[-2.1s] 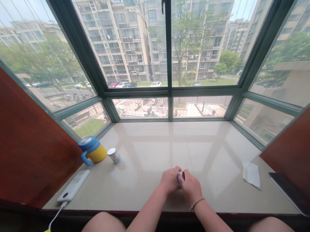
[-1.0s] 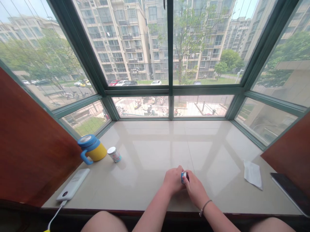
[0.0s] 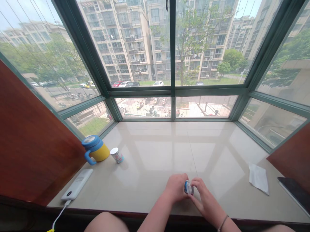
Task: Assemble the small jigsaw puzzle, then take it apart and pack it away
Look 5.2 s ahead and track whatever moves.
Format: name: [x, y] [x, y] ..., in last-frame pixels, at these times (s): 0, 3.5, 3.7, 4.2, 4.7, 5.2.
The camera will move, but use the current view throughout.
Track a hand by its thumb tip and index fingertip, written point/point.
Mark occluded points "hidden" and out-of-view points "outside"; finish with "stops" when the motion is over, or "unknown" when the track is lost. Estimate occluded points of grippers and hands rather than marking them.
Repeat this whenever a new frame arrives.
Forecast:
small blue puzzle canister: [186, 187] [181, 139] [195, 139] [197, 141] stops
round metal canister lid: [192, 189] [202, 189] [201, 187] [201, 187] [201, 186] [209, 178]
left hand: [192, 198]/[187, 183] [188, 140]/[182, 135] [204, 140]/[196, 134] [205, 143]/[196, 135] [179, 175]/[176, 180] [167, 193]/[166, 202]
right hand: [194, 196]/[190, 187] [200, 190]/[201, 186] [200, 189]/[200, 185] [200, 189]/[201, 184] [201, 190]/[202, 191] [207, 179]/[207, 182]

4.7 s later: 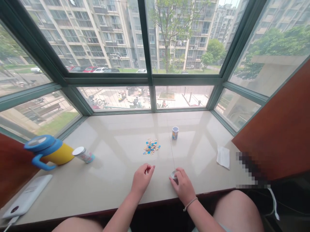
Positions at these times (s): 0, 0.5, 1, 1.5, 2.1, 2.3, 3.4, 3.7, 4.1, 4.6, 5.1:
round metal canister lid: [174, 175] [183, 166] [188, 142] stops
pile of small jigsaw pieces: [152, 147] [152, 147] [152, 147] [146, 149] [148, 151] [151, 154] [153, 153] stops
left hand: [153, 168]/[151, 173] [140, 188]/[139, 196] [139, 188]/[139, 195] [139, 187]/[138, 195] [139, 187]/[138, 195] [139, 187]/[139, 195] [139, 187]/[139, 195] [143, 179]/[143, 184] [152, 168]/[152, 160] [151, 168]/[152, 162] [151, 168]/[151, 162]
right hand: [174, 178]/[175, 179] [181, 167]/[181, 169] [175, 147]/[174, 144] [142, 149]/[146, 140] [148, 156]/[149, 147] [154, 159]/[156, 148] [163, 166]/[166, 157] [165, 166]/[170, 156] stops

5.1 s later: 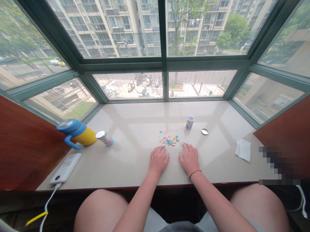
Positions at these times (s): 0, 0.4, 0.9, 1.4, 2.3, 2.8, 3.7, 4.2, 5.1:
left hand: [167, 154]/[167, 148] [169, 155]/[169, 148] [171, 158]/[172, 151] [168, 155]/[170, 149] [158, 151]/[159, 153] [159, 150]/[159, 151] [170, 157]/[169, 149] [170, 156]/[169, 148] [171, 159]/[172, 154]
right hand: [182, 154]/[185, 145] [182, 154]/[182, 145] [182, 154]/[181, 147] [182, 153]/[182, 151] [177, 157]/[175, 150] [178, 155]/[179, 147] [178, 155]/[179, 147] [178, 155]/[179, 147] [177, 156]/[176, 153]

